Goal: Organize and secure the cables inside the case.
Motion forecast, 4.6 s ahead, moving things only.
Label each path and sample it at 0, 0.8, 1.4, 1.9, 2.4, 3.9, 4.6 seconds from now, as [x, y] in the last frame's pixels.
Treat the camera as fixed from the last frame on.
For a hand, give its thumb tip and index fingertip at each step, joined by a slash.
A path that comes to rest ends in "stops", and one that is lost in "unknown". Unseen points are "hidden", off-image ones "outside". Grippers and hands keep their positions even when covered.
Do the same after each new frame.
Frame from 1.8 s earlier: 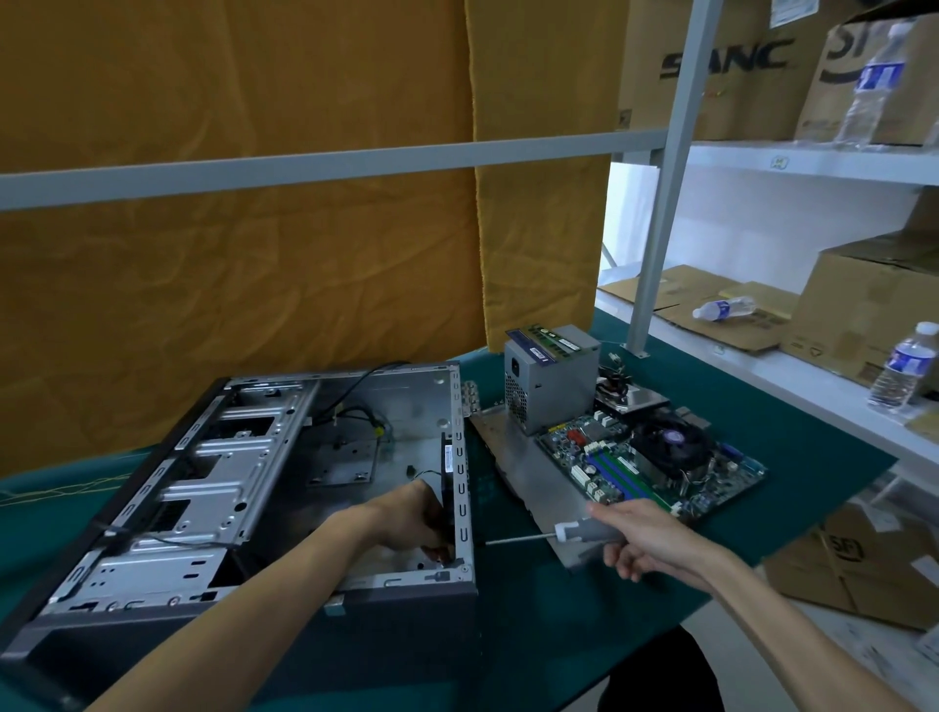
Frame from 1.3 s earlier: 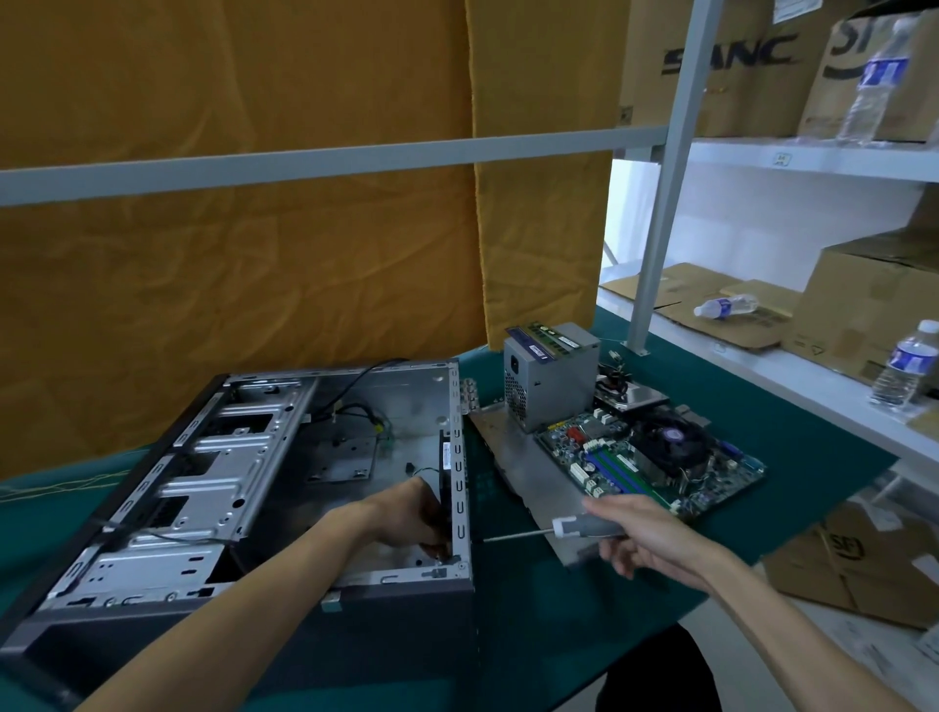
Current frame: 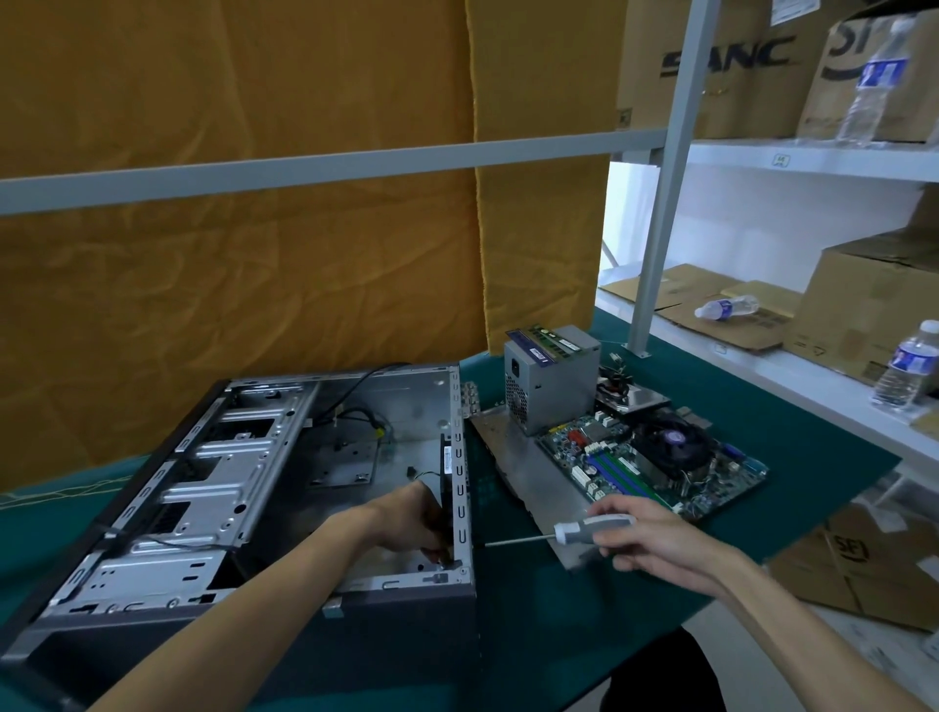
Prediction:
open metal computer case: [277, 524] [277, 524] [277, 524] [277, 524] [277, 524] [282, 520] [310, 501]
screwdriver with gray and white handle: [568, 533] [565, 527] [565, 532] [564, 524] [565, 527] [489, 382] [522, 410]
left hand: [437, 545]/[441, 541] [434, 545]/[441, 550] [438, 549]/[444, 550] [435, 549]/[444, 550] [438, 550]/[443, 546] [468, 494]/[454, 469] [436, 505]/[399, 485]
right hand: [587, 533]/[584, 525] [579, 509]/[581, 514] [576, 515]/[577, 523] [574, 503]/[581, 521] [578, 517]/[581, 527] [489, 395]/[481, 405] [517, 429]/[524, 435]

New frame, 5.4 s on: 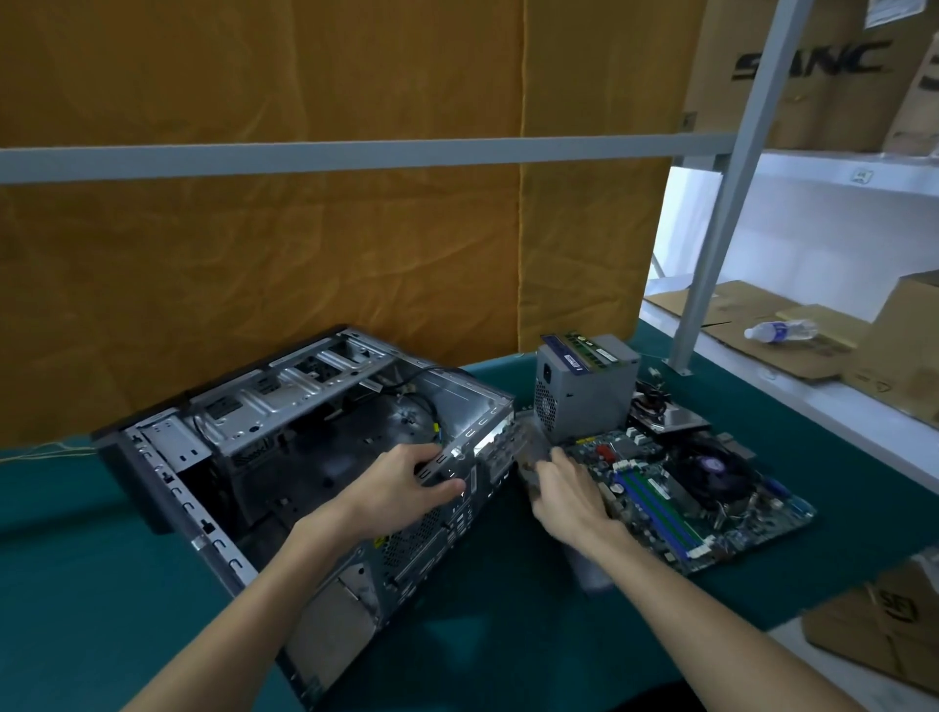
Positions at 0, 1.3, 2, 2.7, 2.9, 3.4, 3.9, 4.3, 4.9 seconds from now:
open metal computer case: [326, 473] [318, 500] stops
screwdriver with gray and white handle: [540, 473] [568, 513] [568, 513] [568, 513] [568, 513] [568, 513] [565, 504] [560, 561] [509, 636]
left hand: [468, 477]/[451, 483] [388, 604]/[367, 599] [408, 589]/[398, 568] [418, 581]/[401, 561] [417, 581]/[400, 564] [426, 569]/[409, 555] [421, 569]/[389, 592] [421, 569]/[390, 581] [418, 574]/[404, 573]
right hand: [545, 491]/[543, 476] [429, 583]/[431, 586] [419, 569]/[421, 572] [417, 573]/[418, 574] [416, 575]/[416, 574] [420, 562]/[419, 567] [546, 513]/[583, 504] [556, 558]/[558, 579] [511, 639]/[526, 648]

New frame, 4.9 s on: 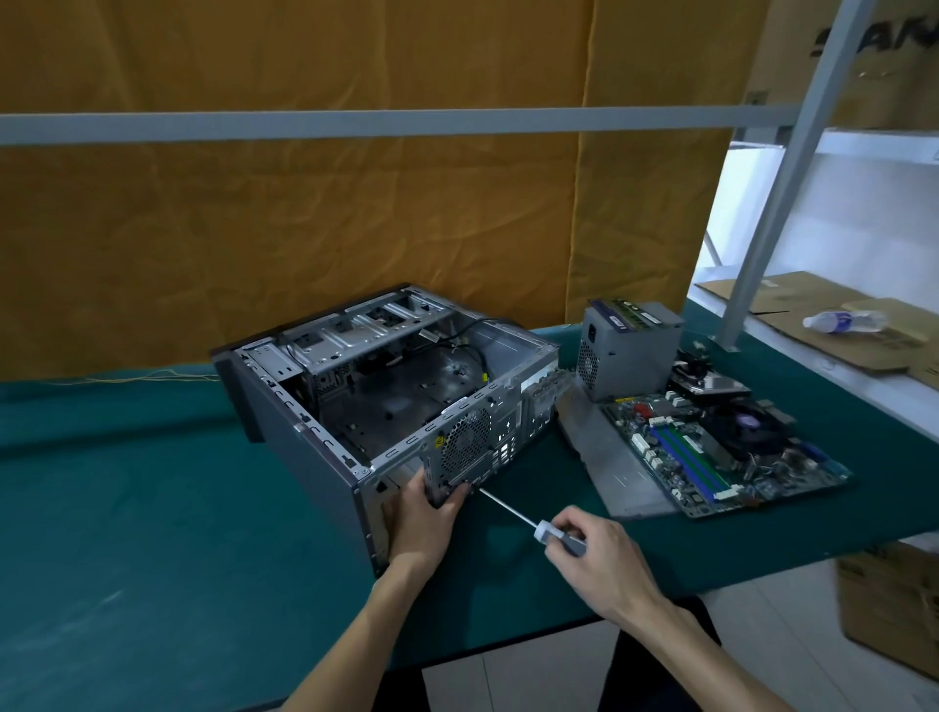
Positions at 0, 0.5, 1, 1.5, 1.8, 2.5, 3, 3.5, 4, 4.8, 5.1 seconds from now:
left hand: [467, 486]/[455, 484] [466, 484]/[451, 487] [465, 486]/[455, 487] [466, 486]/[455, 487] [466, 486]/[448, 491] [467, 485]/[456, 486] [467, 484]/[455, 490] [464, 484]/[453, 492] [466, 481]/[456, 487] [462, 479]/[437, 496] [464, 481]/[440, 500]
right hand: [546, 536]/[559, 548] [541, 538]/[554, 547] [541, 536]/[552, 545] [537, 527]/[546, 548] [530, 548]/[549, 542] [533, 524]/[546, 534] [530, 528]/[545, 533] [533, 531]/[544, 543] [525, 533]/[542, 530] [529, 524]/[542, 536] [530, 529]/[550, 534]

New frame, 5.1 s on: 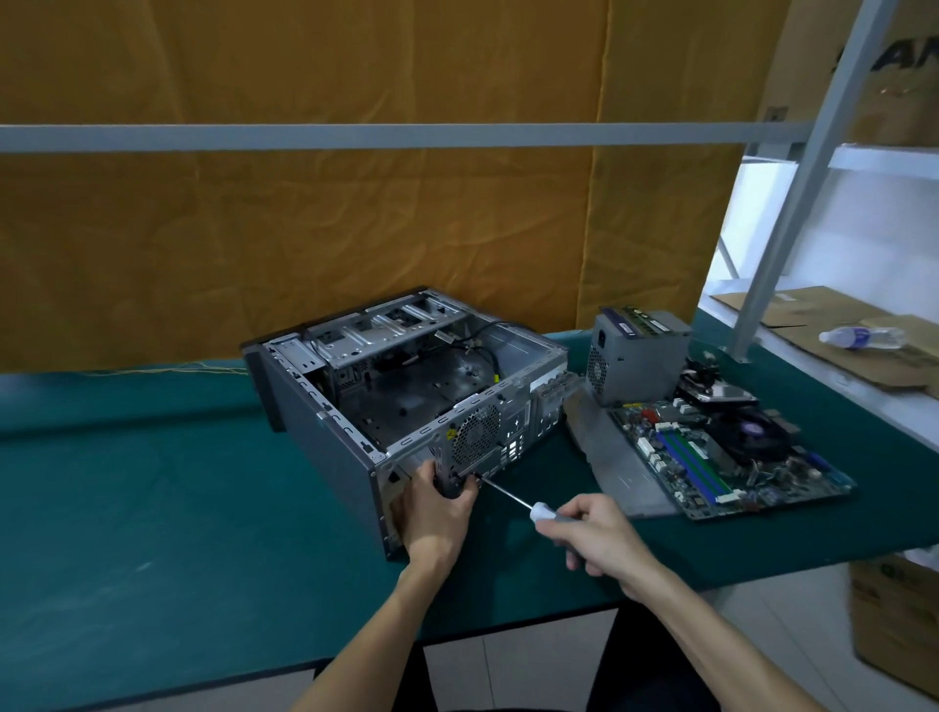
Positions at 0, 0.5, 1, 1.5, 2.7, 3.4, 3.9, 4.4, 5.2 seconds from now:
right hand: [534, 521]/[553, 527] [527, 517]/[546, 526] [537, 507]/[548, 525] [532, 508]/[534, 544] [527, 511]/[535, 545] [535, 511]/[557, 540] [532, 511]/[544, 545] [531, 510]/[538, 536] [529, 509]/[566, 534]

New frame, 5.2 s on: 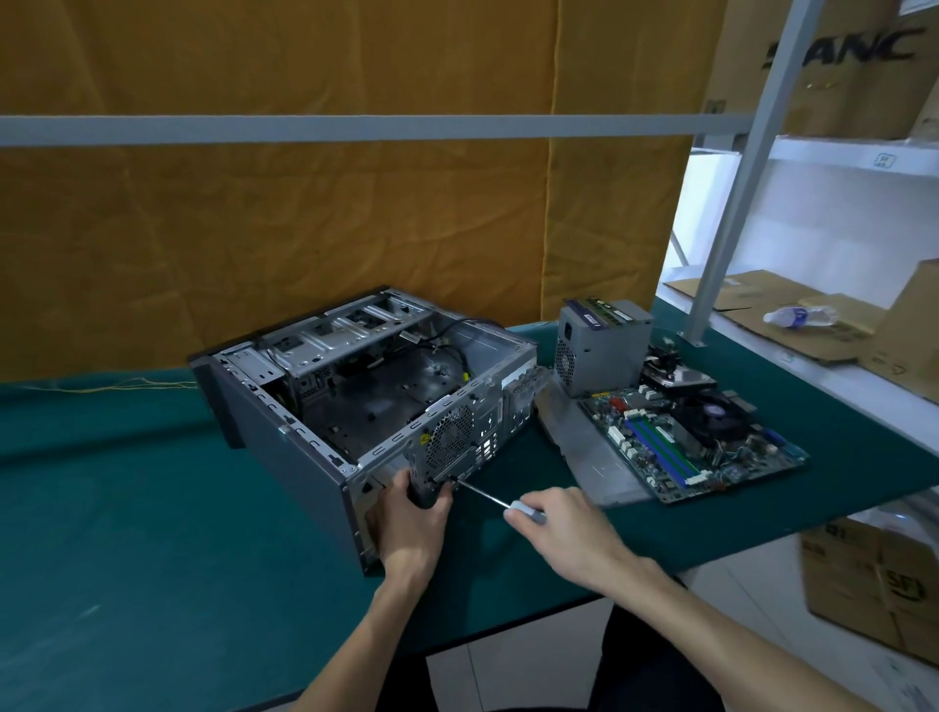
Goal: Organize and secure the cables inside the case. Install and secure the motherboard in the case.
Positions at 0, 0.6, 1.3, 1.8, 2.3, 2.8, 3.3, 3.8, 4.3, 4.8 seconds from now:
open metal computer case: [368, 411] [368, 411] [368, 411] [368, 411] [368, 411] [368, 411] [373, 408] [383, 404] [413, 439] [424, 438]
screwdriver with gray and white handle: [521, 511] [509, 544] [496, 544] [489, 546] [494, 549] [495, 563] [603, 449] [611, 415] [611, 415] hidden
left hand: [448, 477]/[427, 496] [441, 495]/[433, 481] [439, 498]/[435, 483] [439, 500]/[425, 471] [442, 499]/[426, 476] [437, 510]/[425, 482] [487, 399]/[477, 374] [483, 393]/[480, 375] [470, 386]/[475, 384] [421, 367]/[446, 333]
right hand: [509, 509]/[547, 530] [502, 533]/[530, 557] [496, 532]/[522, 552] [487, 536]/[508, 546] [487, 522]/[495, 549] [484, 534]/[492, 564] [599, 462]/[606, 456] [510, 328]/[527, 317] [554, 393]/[573, 362] [575, 410]/[567, 392]

